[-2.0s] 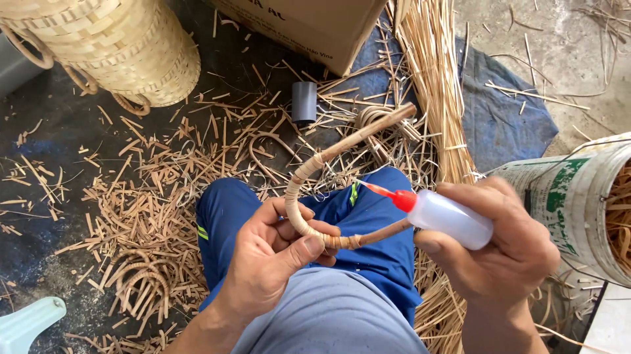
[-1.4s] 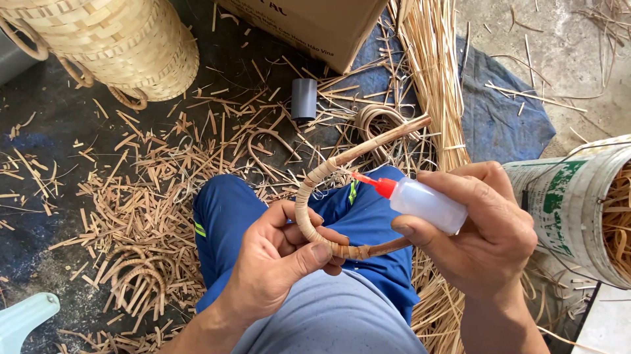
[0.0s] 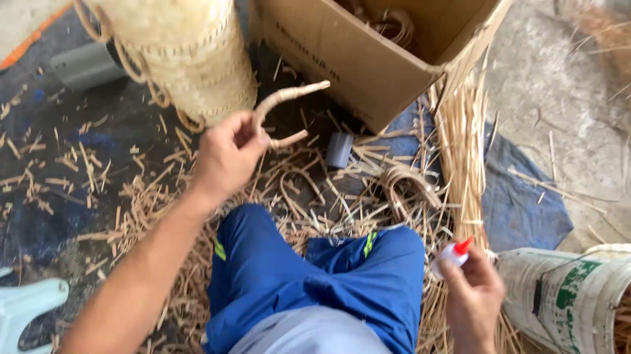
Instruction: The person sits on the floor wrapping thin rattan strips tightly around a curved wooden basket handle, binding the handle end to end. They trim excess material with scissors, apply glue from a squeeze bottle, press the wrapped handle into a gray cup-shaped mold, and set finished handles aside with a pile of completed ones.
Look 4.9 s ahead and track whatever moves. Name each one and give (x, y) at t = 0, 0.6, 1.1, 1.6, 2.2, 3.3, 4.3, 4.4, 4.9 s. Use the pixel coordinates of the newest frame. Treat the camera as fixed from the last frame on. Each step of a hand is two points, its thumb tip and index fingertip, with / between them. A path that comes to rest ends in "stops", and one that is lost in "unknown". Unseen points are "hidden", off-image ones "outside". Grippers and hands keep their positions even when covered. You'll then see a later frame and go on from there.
wrapped U-shaped rattan handle: (264, 108) (236, 126) (234, 126) (246, 127) (265, 149) (375, 127) (355, 125) (340, 128) (383, 151)
glue squeeze bottle with red tip: (452, 258) (366, 179) (377, 144) (375, 136) stops
gray cup-shaped mold: (339, 150) (339, 150) (339, 150) (339, 150) (339, 150) (342, 165) (335, 163) (335, 165) (326, 155)
left hand: (268, 137)/(263, 130) (240, 148)/(238, 140) (236, 148)/(234, 142) (250, 146)/(249, 141) (265, 164)/(267, 161) (335, 178)/(323, 145) (333, 179)/(315, 146) (334, 179)/(316, 147) (320, 168)/(304, 136)
right hand: (448, 263)/(460, 241) (363, 188)/(371, 178) (377, 155)/(383, 144) (368, 150)/(384, 150) (302, 187)/(303, 122) (334, 162)/(350, 130) (330, 165)/(343, 131) (328, 166)/(340, 131) (330, 169)/(346, 138)

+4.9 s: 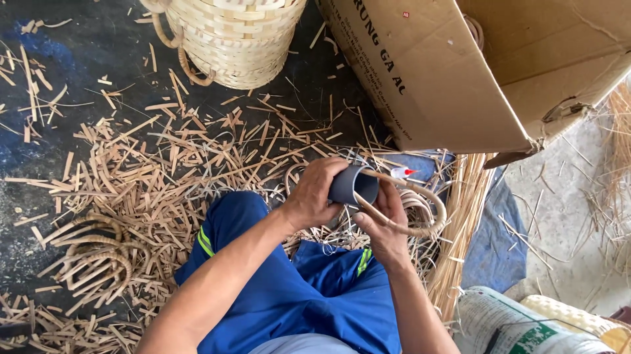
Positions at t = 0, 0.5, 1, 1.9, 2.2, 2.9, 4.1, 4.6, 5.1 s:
wrapped U-shaped rattan handle: (419, 211) (399, 205) (394, 208) (329, 62) (323, 65) (375, 48) stops
gray cup-shaped mold: (352, 186) (335, 185) (335, 188) (295, 90) (295, 83) (301, 81) stops
bare U-shaped rattan handle: (293, 174) (293, 174) (293, 174) (293, 174) (293, 174) (299, 169) (378, 284) outside outside
thin brown rattan strip: hidden hidden hidden hidden hidden hidden hidden (461, 307) outside
left hand: (341, 199)/(344, 164) (330, 204)/(327, 164) (325, 204)/(332, 170) (305, 117)/(280, 82) (305, 107)/(280, 74) (284, 170)/(280, 155) (325, 252)/(325, 256) (455, 337)/(450, 330) outside
right hand: (358, 213)/(381, 175) (406, 244)/(438, 177) (375, 231)/(414, 179) (386, 280)/(404, 266) (383, 297)/(393, 289) (380, 284)/(388, 275) (406, 295)/(404, 291) outside outside

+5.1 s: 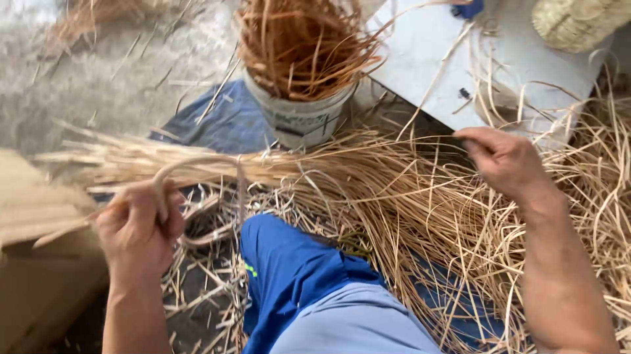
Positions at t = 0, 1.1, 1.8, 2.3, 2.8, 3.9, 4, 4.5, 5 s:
bare U-shaped rattan handle: (197, 165) (316, 119) (204, 325) (169, 330) stops
thin brown rattan strip: (414, 140) (312, 123) (256, 242) (175, 244) hidden (196, 284) (201, 296) (213, 292) (220, 282)
tied bundle of bent rattan handles: (202, 221) (202, 221) (202, 221) (202, 221) (186, 225) (175, 319) (185, 333) (201, 348) (199, 341)
left hand: (136, 184)/(165, 196) (285, 99)/(292, 110) outside outside outside outside outside outside outside
right hand: (466, 146)/(456, 140) (422, 140)/(421, 125) (255, 256)/(249, 250) (182, 261)/(193, 250) (190, 237)/(192, 234) (210, 314)/(202, 311) (220, 327)/(211, 323) outside/(228, 339) (233, 344)/(228, 328)

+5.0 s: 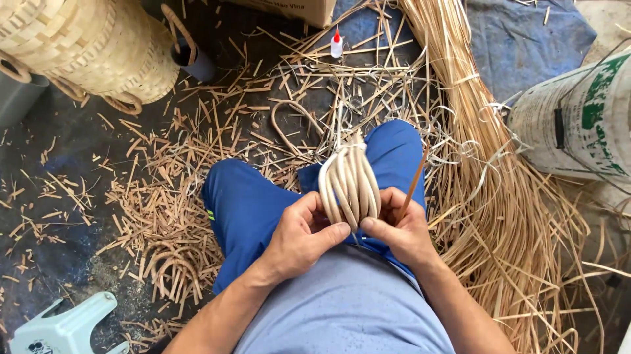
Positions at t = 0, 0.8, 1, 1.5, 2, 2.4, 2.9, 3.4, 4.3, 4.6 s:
thin brown rattan strip: (413, 185) (396, 184) (400, 181) (409, 183) (411, 190) (417, 194) (426, 188) (421, 162) (422, 179) (433, 172)
tied bundle of bent rattan handles: (349, 185) (346, 183) (347, 186) (365, 187) (380, 186) (387, 190) (371, 189) (362, 157) (370, 177) (362, 169)
left hand: (345, 228)/(344, 209) (330, 208)/(345, 193) (341, 224)/(346, 199) (351, 229)/(344, 206) (350, 236)/(337, 193) (359, 238)/(352, 208) (351, 227)/(357, 218) (324, 152)/(339, 153) (354, 200)/(354, 183) (346, 198)/(341, 179)
right hand: (366, 222)/(368, 205) (363, 218)/(356, 210) (368, 217)/(364, 213) (362, 228)/(357, 206) (365, 239)/(358, 212) (380, 234)/(371, 207) (391, 214)/(380, 207) (381, 183)/(385, 166) (372, 205)/(369, 193) (403, 189)/(389, 177)

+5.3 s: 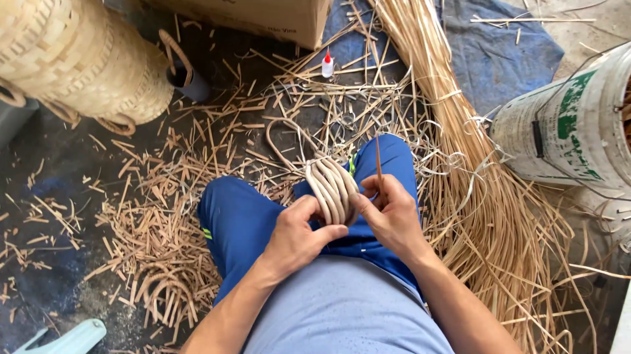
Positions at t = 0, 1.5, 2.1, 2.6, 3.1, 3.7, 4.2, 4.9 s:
thin brown rattan strip: (379, 165) hidden hidden hidden hidden hidden hidden (370, 135)
tied bundle of bent rattan handles: (332, 190) (372, 173) (342, 148) (368, 171) (350, 169) (348, 175) (347, 169) (337, 175)
bare U-shaped rattan handle: hidden hidden (303, 168) (245, 183) (324, 185) (312, 180) (265, 167) (265, 167)
left hand: (342, 230)/(332, 213) (351, 219)/(336, 216) (314, 214)/(301, 216) (248, 210)/(254, 198) (332, 217)/(321, 205) (319, 213)/(317, 195) (321, 211)/(314, 197) (271, 217)/(278, 207)
right hand: (355, 197)/(362, 189) (357, 192)/(367, 185) (316, 179)/(324, 159) (400, 148)/(376, 145) (359, 176)/(348, 164) (354, 171)/(344, 169) (339, 169)/(340, 161) (360, 153)/(356, 159)

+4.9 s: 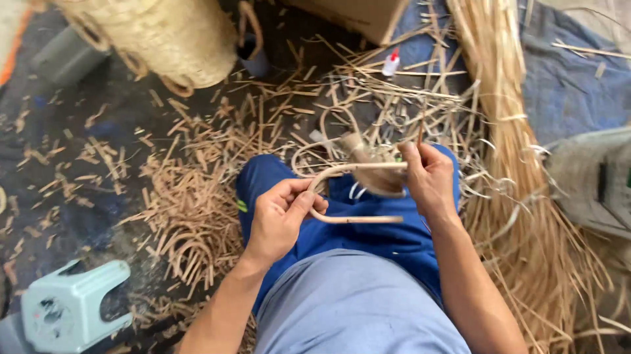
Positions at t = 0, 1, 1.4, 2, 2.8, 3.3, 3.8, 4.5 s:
thin brown rattan strip: (420, 133) (435, 192) (401, 228) (382, 236) (401, 224) (404, 204) (393, 217) (401, 260)
tied bundle of bent rattan handles: (375, 167) (356, 167) stops
bare U-shaped rattan handle: (330, 189) (368, 218) (380, 228) (379, 225) (385, 228) (406, 197) (404, 201) (398, 207)
left hand: (309, 194)/(316, 185) (359, 218)/(367, 210) (368, 237)/(374, 227) (370, 241)/(377, 229) (371, 226)/(371, 216) (397, 205)/(396, 198) (385, 203)/(387, 200) (388, 211)/(390, 207)
right hand: (406, 149)/(399, 155) (457, 218)/(447, 199) (419, 240)/(412, 224) (406, 249)/(392, 237) (426, 230)/(422, 223) (402, 215)/(395, 211) (402, 226)/(391, 226) (397, 226)/(399, 210)

